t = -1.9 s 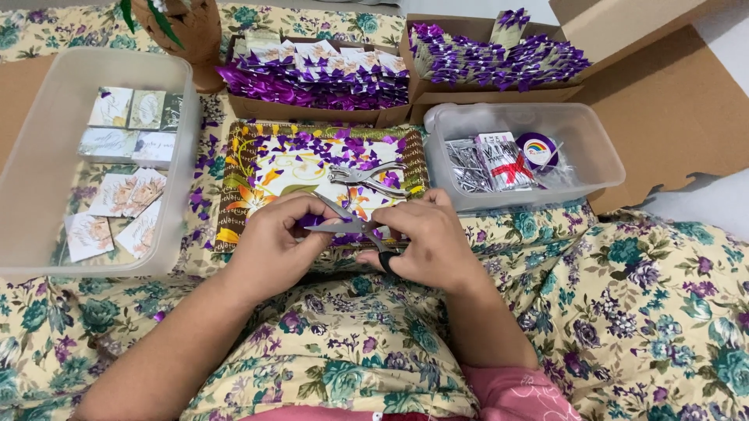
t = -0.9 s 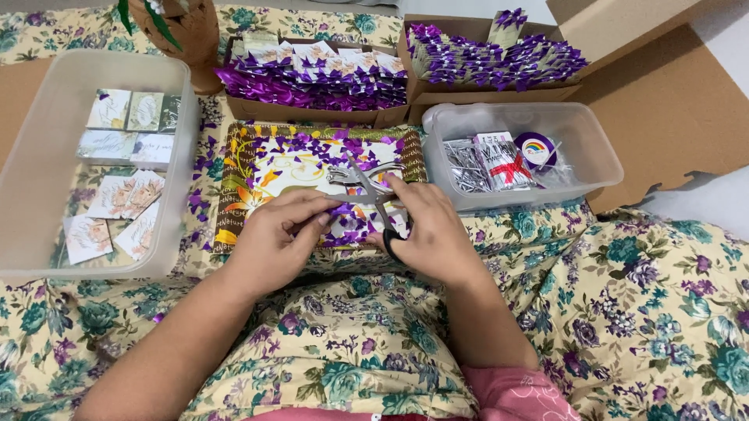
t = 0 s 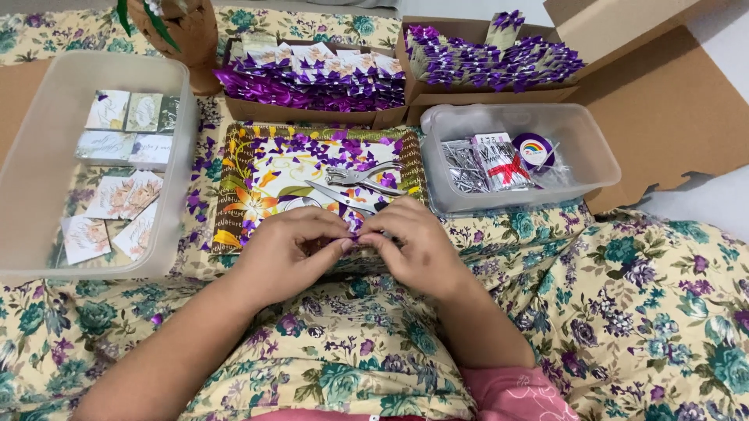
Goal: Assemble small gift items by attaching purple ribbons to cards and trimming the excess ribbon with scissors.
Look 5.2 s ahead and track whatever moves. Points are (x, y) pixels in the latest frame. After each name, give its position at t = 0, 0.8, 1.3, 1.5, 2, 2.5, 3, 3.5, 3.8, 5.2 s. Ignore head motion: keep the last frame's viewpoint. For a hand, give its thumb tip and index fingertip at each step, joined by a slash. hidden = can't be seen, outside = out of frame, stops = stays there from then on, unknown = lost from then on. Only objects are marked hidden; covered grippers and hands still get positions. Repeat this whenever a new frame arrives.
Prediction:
small purple ribbon piece: (353, 240) (355, 228) (354, 217) (350, 219) (351, 226) (350, 233) (352, 232) (353, 236) (352, 236) (342, 232)
left hand: (342, 239)/(351, 235) (347, 233)/(343, 219) (357, 231)/(347, 215) (350, 231)/(344, 218) (348, 241)/(346, 213) (346, 245)/(349, 220) (353, 244)/(353, 223) (350, 250)/(353, 231) (351, 251)/(354, 231) (341, 238)/(338, 225)
right hand: (362, 237)/(358, 235) (364, 240)/(367, 234) (353, 227)/(358, 216) (359, 232)/(363, 207) (361, 228)/(355, 210) (359, 229)/(354, 227) (361, 231)/(359, 227) (362, 234)/(358, 229) (362, 236)/(359, 232) (477, 165)/(475, 167)

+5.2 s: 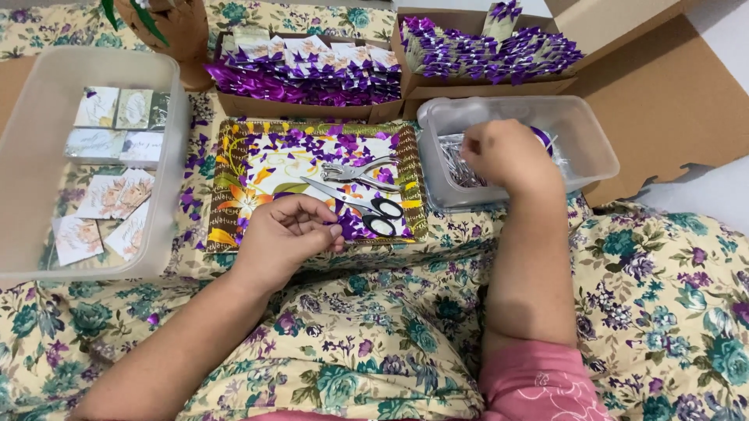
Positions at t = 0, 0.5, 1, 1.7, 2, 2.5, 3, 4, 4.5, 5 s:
small purple ribbon piece: (338, 228) (346, 233) (342, 218) (344, 219) (346, 220) (342, 221) (348, 223) (337, 217) stops
silver twist tie: hidden (354, 206) (334, 206) (336, 211) (337, 216) (342, 230) (349, 237) (343, 232) (334, 231) (337, 232)
left hand: (337, 234)/(334, 221) (346, 237)/(342, 225) (334, 222)/(328, 211) (336, 221)/(331, 209) (335, 224)/(329, 212) (340, 231)/(333, 217) (343, 235)/(336, 221) (333, 225)/(326, 206) (331, 218)/(319, 204) (328, 218)/(319, 208)
right hand: (474, 158)/(472, 161) (365, 213)/(357, 203) (341, 230)/(338, 195) (338, 235)/(332, 196) (338, 237)/(331, 201) (345, 225)/(343, 209) (354, 220)/(349, 203) (348, 230)/(346, 207) (335, 244)/(336, 239) (341, 241)/(339, 236)

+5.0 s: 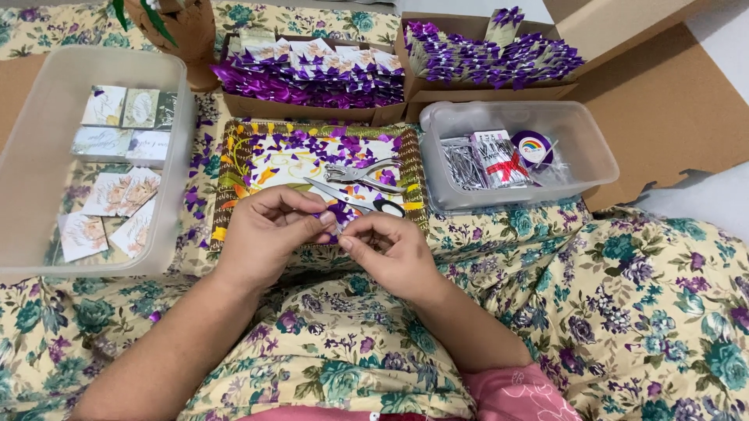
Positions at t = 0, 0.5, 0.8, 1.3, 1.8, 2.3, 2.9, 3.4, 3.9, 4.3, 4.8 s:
small purple ribbon piece: (336, 215) (335, 217) (332, 215) (334, 214) (331, 216) (338, 216) (353, 221) stops
silver twist tie: (339, 233) (334, 233) (331, 235) (339, 233) (333, 237) (337, 238) (354, 242) (359, 239) (362, 236) (371, 240) (357, 234)
left hand: (331, 219)/(322, 208) (336, 220)/(321, 211) (329, 215)/(312, 208) (329, 223)/(330, 210) (331, 219)/(327, 215) (340, 222)/(336, 214) (345, 224)/(344, 215) (349, 226)/(351, 226) (353, 228)/(354, 225) stops
right hand: (343, 242)/(341, 237) (337, 249)/(335, 242) (332, 252)/(331, 244) (341, 245)/(340, 241) (334, 255)/(334, 248) (337, 257)/(336, 249) (359, 225)/(359, 214) (361, 225)/(359, 216) (366, 218)/(363, 215) (375, 223)/(383, 199) (355, 240)/(356, 232)

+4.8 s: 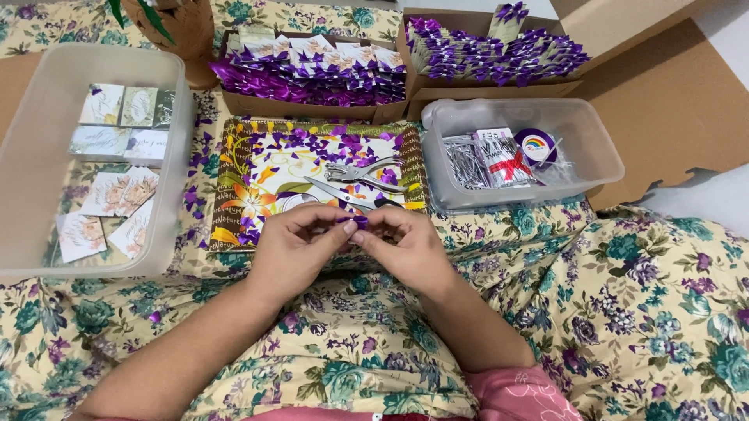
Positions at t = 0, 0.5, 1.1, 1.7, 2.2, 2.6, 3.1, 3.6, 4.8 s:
small purple ribbon piece: (355, 221) (350, 217) (352, 221) (357, 221) (356, 220) (356, 221) (354, 219) (351, 220) (374, 252)
silver twist tie: (357, 232) (351, 233) (355, 236) (364, 257) (364, 246) (364, 253) (364, 241) (352, 226) (362, 244)
left hand: (354, 229)/(352, 217) (343, 217)/(345, 212) (350, 229)/(349, 212) (350, 233)/(354, 227) (348, 226)/(350, 227) (349, 229)/(353, 225) (341, 223)/(345, 218) (343, 215)/(342, 211) (360, 257)/(362, 243)
right hand: (355, 238)/(356, 229) (341, 243)/(345, 238) (361, 222)/(361, 212) (364, 220)/(363, 221) (362, 225)/(361, 220) (364, 222)/(361, 218) (368, 214)/(364, 202) (355, 237)/(348, 235) (379, 234)/(364, 237)

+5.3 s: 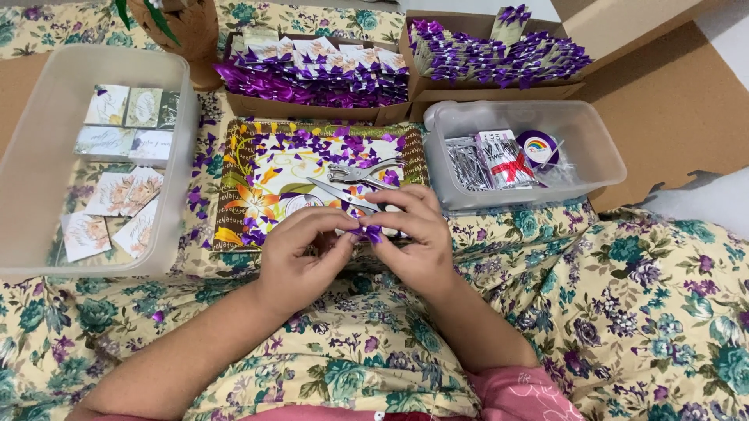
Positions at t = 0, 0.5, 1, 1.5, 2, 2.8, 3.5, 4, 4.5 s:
small purple ribbon piece: (367, 233) (364, 228) (347, 222) (356, 224) (363, 222) (355, 218) (361, 220) stops
left hand: (351, 232)/(355, 223) (347, 226)/(358, 216) (336, 216)/(340, 214) (346, 225)/(351, 215) (355, 226)/(361, 223) (350, 219)/(353, 213) (354, 227)/(349, 189) (353, 231)/(350, 191) (358, 229)/(351, 196)
right hand: (367, 229)/(362, 220) (366, 226)/(360, 220) (344, 243)/(343, 250) (360, 226)/(358, 226) (363, 229)/(364, 228) (352, 242)/(359, 242) (363, 229)/(365, 216) (365, 220)/(362, 221) (365, 217)/(363, 218)

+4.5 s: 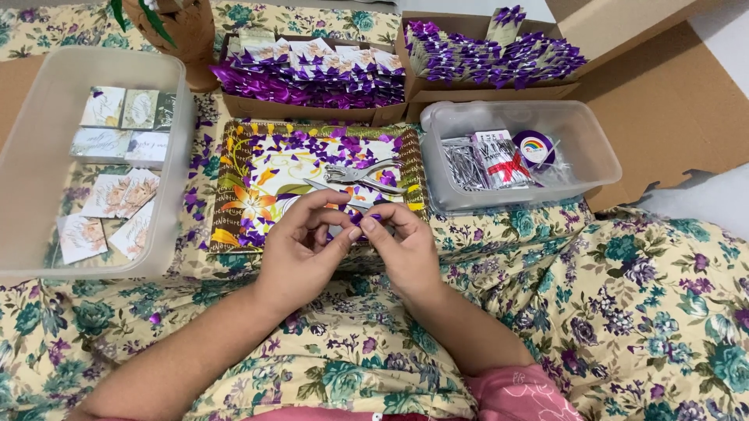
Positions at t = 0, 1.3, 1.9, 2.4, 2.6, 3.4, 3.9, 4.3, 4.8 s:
silver twist tie: (358, 230) (346, 225) (336, 219) (335, 214) (335, 214) (335, 214) (335, 214) hidden hidden
metal hole punch: (363, 175) (363, 175) (363, 175) (363, 175) (363, 175) (357, 177) (357, 181) (360, 165) (379, 190)
white floral card: (133, 230) (133, 230) (133, 230) (138, 223) (140, 220) (139, 217) (126, 206) (297, 214) (314, 168)
left hand: (355, 230)/(348, 197) (347, 211)/(353, 198) (144, 232)/(129, 189) (117, 235)/(121, 239) (111, 229)/(111, 247) (120, 232)/(122, 247) (105, 195)/(96, 197) (273, 233)/(293, 198) (308, 181)/(295, 151)
right hand: (363, 219)/(361, 219) (350, 234)/(353, 229) (356, 223)/(351, 217) (378, 198)/(376, 181) (378, 186)/(380, 162) (376, 188)/(360, 160) (362, 191)/(359, 168) (359, 174)/(369, 165) (374, 199)/(383, 187)

